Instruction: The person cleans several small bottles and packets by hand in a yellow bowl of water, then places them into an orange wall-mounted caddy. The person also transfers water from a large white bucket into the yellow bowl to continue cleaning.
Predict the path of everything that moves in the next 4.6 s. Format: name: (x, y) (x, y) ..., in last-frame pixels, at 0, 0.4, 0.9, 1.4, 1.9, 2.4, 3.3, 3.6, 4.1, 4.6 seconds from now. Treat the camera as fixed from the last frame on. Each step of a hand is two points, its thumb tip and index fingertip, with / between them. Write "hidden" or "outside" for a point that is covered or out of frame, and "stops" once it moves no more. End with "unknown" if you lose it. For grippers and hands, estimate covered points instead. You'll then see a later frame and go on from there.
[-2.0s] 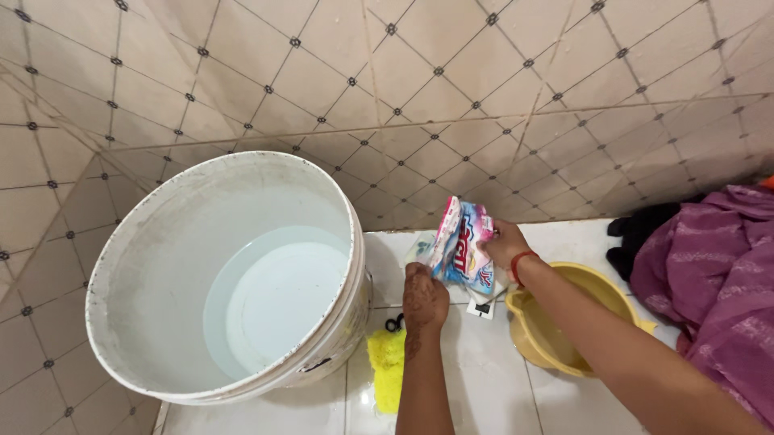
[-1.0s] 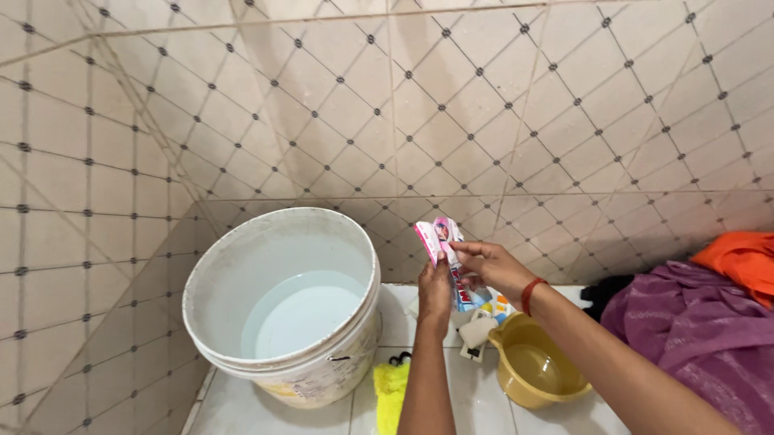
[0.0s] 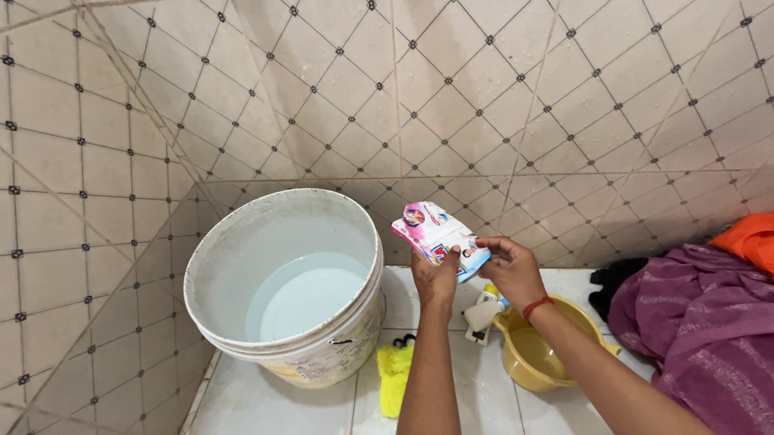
blue, white and pink detergent packets: (440, 238) (449, 242) (446, 256) (498, 281) (506, 286) (454, 273) (449, 286) (450, 288) (447, 289) (463, 296)
left hand: (458, 250)/(431, 240) (464, 255)/(438, 240) (443, 262)/(433, 260) (448, 242)/(466, 259) (482, 262)/(479, 260) (431, 259)/(428, 263) (428, 270)/(423, 276) (430, 271)/(426, 277) (425, 273)/(421, 276) (443, 289)/(444, 279)
right hand: (478, 262)/(476, 243) (493, 259)/(486, 246) (493, 275)/(476, 251) (494, 280)/(483, 265) (489, 276)/(483, 249) (521, 342)/(519, 353) (528, 371)/(526, 374) (521, 368)/(522, 373) (511, 365)/(515, 373) (455, 278)/(441, 266)

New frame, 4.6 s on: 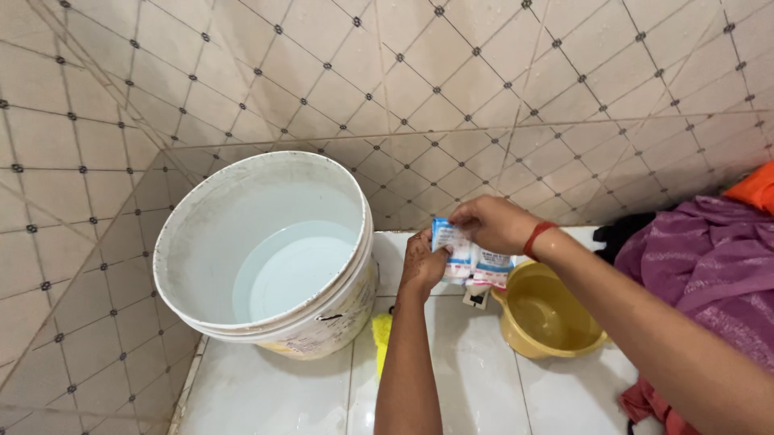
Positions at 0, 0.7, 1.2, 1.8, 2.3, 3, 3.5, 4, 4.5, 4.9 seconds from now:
blue, white and pink detergent packets: (472, 256) (489, 268) (492, 265) (547, 241) (571, 234) (564, 234) (561, 238) (558, 238) (560, 238) (563, 234)
left hand: (449, 250)/(449, 239) (462, 249)/(463, 238) (466, 245)/(444, 258) (509, 241)/(485, 263) (547, 315)/(545, 305) (544, 319)/(539, 311) (543, 314)/(539, 307) (536, 313)/(536, 298) (533, 312)/(526, 298) (565, 298)/(561, 296)
right hand: (462, 237)/(446, 225) (495, 271)/(489, 259) (500, 267)/(494, 258) (561, 230)/(561, 216) (586, 230)/(587, 218) (574, 228)/(578, 218) (572, 231)/(574, 221) (569, 230)/(571, 221) (572, 230)/(571, 221) (578, 225)/(577, 213)

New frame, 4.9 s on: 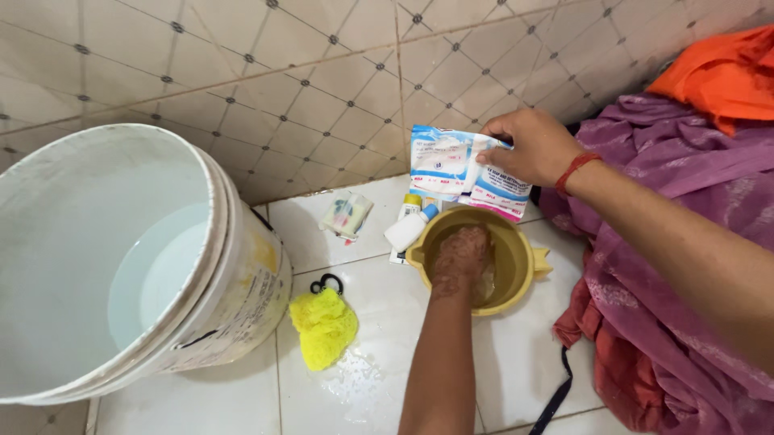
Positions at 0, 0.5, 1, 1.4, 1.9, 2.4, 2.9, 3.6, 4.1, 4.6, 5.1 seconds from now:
blue, white and pink detergent packets: (469, 172) (441, 211) (356, 214) (364, 215) (363, 217) (362, 226) (362, 228) (358, 229) (359, 232) (352, 238) (383, 253)
left hand: (487, 237)/(484, 234) (406, 187)/(358, 164) (330, 189)/(317, 201) (341, 190)/(328, 202) (341, 195)/(328, 207) (342, 204)/(330, 213) (343, 206)/(331, 216) (338, 206)/(327, 216) (339, 209)/(328, 217) (332, 214)/(323, 223) (368, 224)/(368, 215)
right hand: (483, 157)/(481, 143) (458, 187)/(450, 176) (485, 189)/(478, 186) (485, 213)/(485, 211) (457, 261)/(459, 267) (473, 253)/(478, 255) (476, 264)/(475, 256) (470, 268)/(478, 270) (477, 256)/(480, 253) (446, 247)/(473, 258) (368, 210)/(347, 212)

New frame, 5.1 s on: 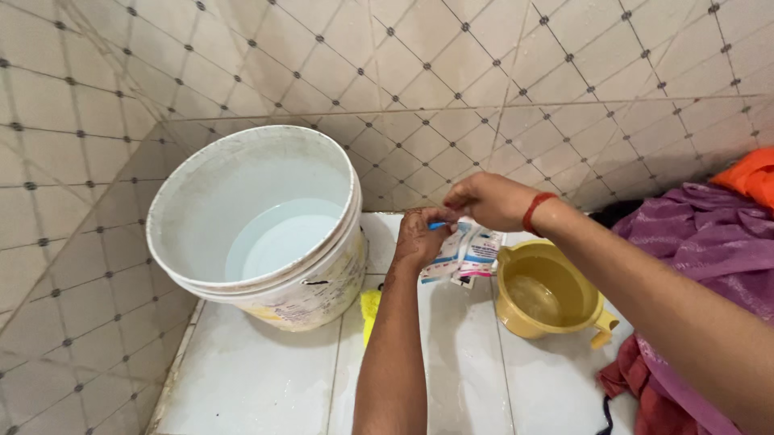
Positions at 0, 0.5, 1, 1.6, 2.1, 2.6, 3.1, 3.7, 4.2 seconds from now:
blue, white and pink detergent packets: (461, 250) (460, 219) (451, 125) outside hidden hidden hidden hidden hidden
left hand: (451, 228)/(453, 222) (444, 190)/(442, 183) (421, 119)/(417, 109) outside unknown
right hand: (462, 211)/(444, 211) (485, 209)/(485, 199) (464, 95)/(459, 92) outside unknown

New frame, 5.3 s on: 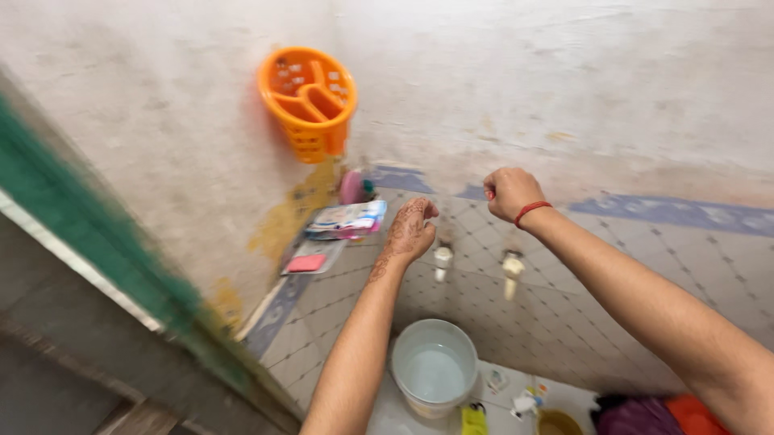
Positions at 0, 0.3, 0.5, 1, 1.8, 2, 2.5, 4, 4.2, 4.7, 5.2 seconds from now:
small white bottle with blue cap: (525, 405) (525, 405) (525, 405) (525, 405) (525, 405) (525, 405) (525, 405) (525, 405) (525, 405) (525, 405) (533, 418)
left hand: (430, 225)/(432, 215) (515, 258)/(523, 250) (573, 282)/(577, 280) outside/(556, 429) outside outside (522, 417)/(521, 400) (514, 422)/(515, 409) (518, 419)/(521, 406) (534, 426)/(534, 409) (532, 422)/(533, 409)
right hand: (498, 198)/(494, 200) (585, 240)/(575, 229) (644, 283)/(651, 282) outside outside outside outside/(539, 420) (535, 427)/outside (542, 423)/outside stops

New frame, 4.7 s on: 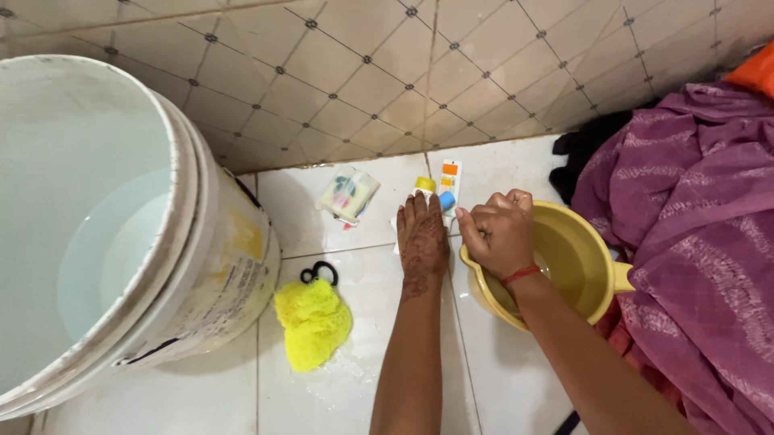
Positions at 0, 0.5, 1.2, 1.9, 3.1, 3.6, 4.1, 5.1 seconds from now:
small white bottle with blue cap: (435, 211) (437, 214) (407, 212) (410, 252) (488, 209) (502, 229) (522, 266) (497, 220)
left hand: (444, 227)/(432, 194) (436, 222)/(431, 195) (421, 224)/(401, 199) (378, 213)/(423, 234) (497, 232)/(478, 188) (481, 207)/(471, 259) (535, 258)/(493, 283) (470, 252)/(470, 197)
right hand: (458, 210)/(472, 237) (460, 211)/(473, 235) (463, 193)/(465, 193) (488, 253)/(487, 258) (507, 137)/(506, 130) (512, 132)/(517, 124) (574, 134)/(548, 166) (488, 173)/(507, 141)

